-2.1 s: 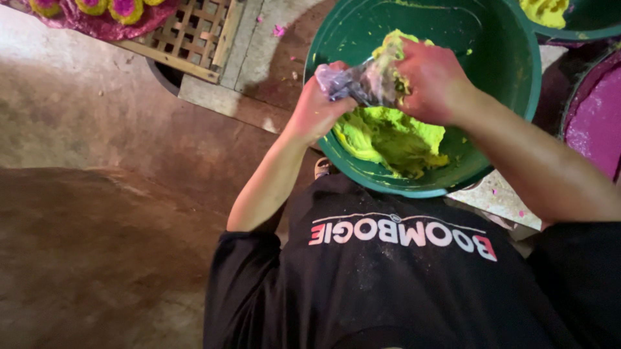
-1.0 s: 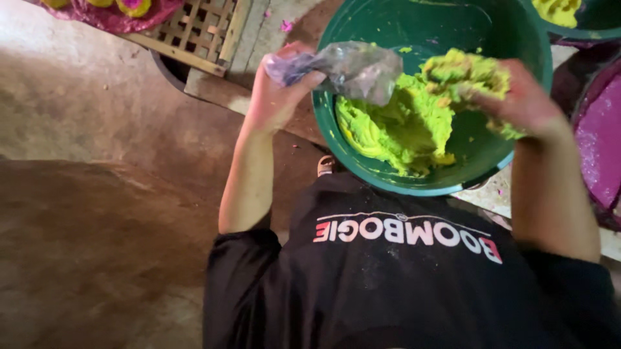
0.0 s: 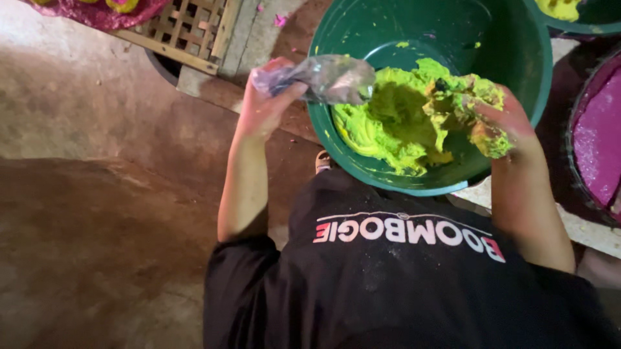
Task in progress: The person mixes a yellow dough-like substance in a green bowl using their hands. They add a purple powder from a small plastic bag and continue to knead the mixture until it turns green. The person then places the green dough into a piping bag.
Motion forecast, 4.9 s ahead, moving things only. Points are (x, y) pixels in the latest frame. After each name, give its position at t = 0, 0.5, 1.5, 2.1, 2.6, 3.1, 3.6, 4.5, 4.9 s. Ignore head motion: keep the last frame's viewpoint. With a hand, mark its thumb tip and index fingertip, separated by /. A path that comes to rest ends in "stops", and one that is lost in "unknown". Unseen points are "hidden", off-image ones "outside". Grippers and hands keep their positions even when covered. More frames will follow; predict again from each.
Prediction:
large green mixing bowl: (430, 81) (430, 81) (399, 40) (399, 43) (402, 41) (403, 47) (406, 45) (400, 53) (405, 51)
lime green dough: (398, 116) (395, 102) (408, 111) (399, 113) (384, 106) (381, 124) (391, 121) (376, 109) (379, 101)
small plastic bag of powder: (322, 79) (290, 60) (258, 32) stops
left hand: (302, 87)/(297, 70) (287, 68)/(288, 54) (312, 86)/(303, 41) (308, 83)/(308, 43) (302, 69)/(304, 40) (306, 70)/(301, 27) (310, 64)/(308, 22) (308, 45)/(310, 6) (325, 30)/outside
right hand: (467, 103)/(452, 86) (396, 135)/(377, 113) (403, 135)/(421, 96) (412, 159)/(396, 133) (394, 140)/(381, 123) (365, 72)/(364, 74) (392, 139)/(385, 117) (370, 130)/(373, 121) (444, 91)/(432, 74)

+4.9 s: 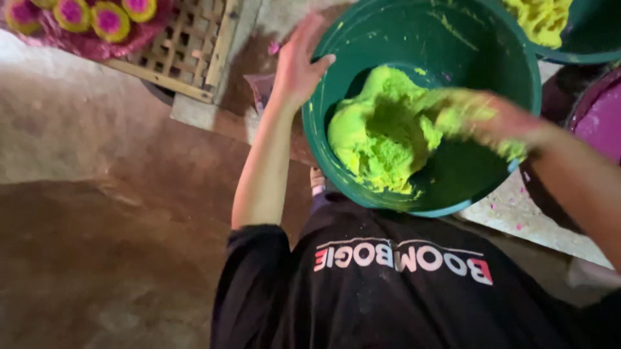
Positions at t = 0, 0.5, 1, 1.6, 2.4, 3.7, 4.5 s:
large green mixing bowl: (422, 101) (407, 86) (419, 95) (418, 97) (422, 96) (429, 97) (428, 90)
lime green dough: (384, 129) (369, 125) (387, 136) (379, 132) (403, 126) (387, 126) (402, 138)
left hand: (332, 63)/(317, 17) (302, 112)/(290, 65) (313, 100)/(312, 49) (315, 76)/(325, 24) (320, 80)/(329, 28) (314, 91)/(315, 46) (316, 92)/(314, 49)
right hand: (453, 124)/(440, 103) (346, 87)/(340, 81) (398, 157)/(388, 144) (408, 116)/(407, 106) (428, 151)/(430, 104) (421, 161)/(419, 146) (414, 173)/(405, 149)

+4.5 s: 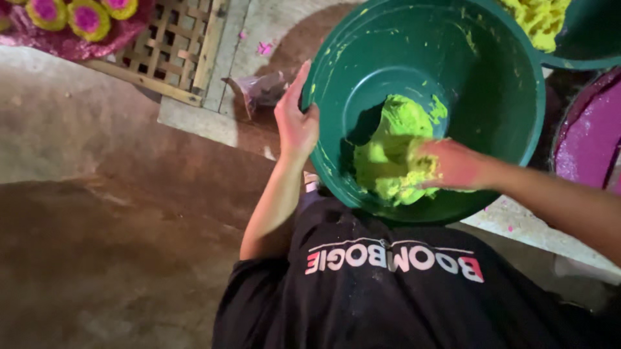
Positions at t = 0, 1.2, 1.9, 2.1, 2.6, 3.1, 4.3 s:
large green mixing bowl: (423, 107) (409, 104) (407, 98) (407, 107) (409, 94) (405, 91) (401, 92)
lime green dough: (396, 150) (373, 126) (368, 127) (363, 144) (371, 136) (385, 127) (372, 122)
left hand: (308, 106)/(305, 64) (298, 111)/(287, 70) (301, 113)/(290, 69) (300, 112)/(290, 68) (301, 110)/(293, 68) (298, 101)/(288, 55) (295, 99)/(286, 61)
right hand: (408, 187)/(399, 161) (375, 163)/(372, 154) (350, 80)/(350, 85) (340, 115)/(339, 109) (368, 148)/(366, 138) (413, 137)/(405, 125) (370, 144)/(364, 137)

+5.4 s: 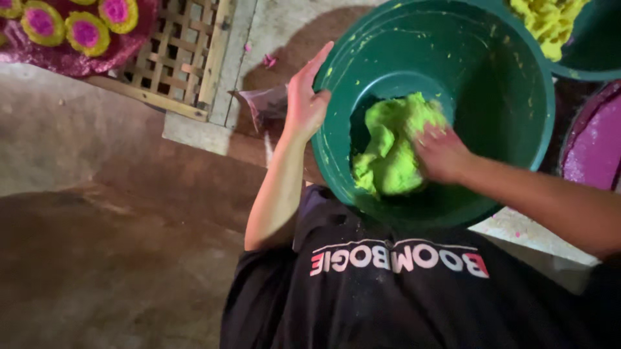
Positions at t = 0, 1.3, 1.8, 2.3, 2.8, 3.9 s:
large green mixing bowl: (434, 112) (440, 118) (441, 112) (442, 113) (441, 117) (452, 124)
lime green dough: (398, 143) (396, 146) (396, 136) (406, 145) (403, 147) (431, 161)
left hand: (320, 95)/(329, 44) (326, 87)/(336, 38) (324, 86)/(332, 37) (327, 89)/(332, 42) (331, 91)/(338, 42) (344, 89)/(351, 43)
right hand: (416, 168)/(406, 128) (368, 155)/(351, 139) (449, 89)/(450, 93) (414, 202)/(398, 187) (406, 177)/(400, 157) (454, 158)/(447, 122)

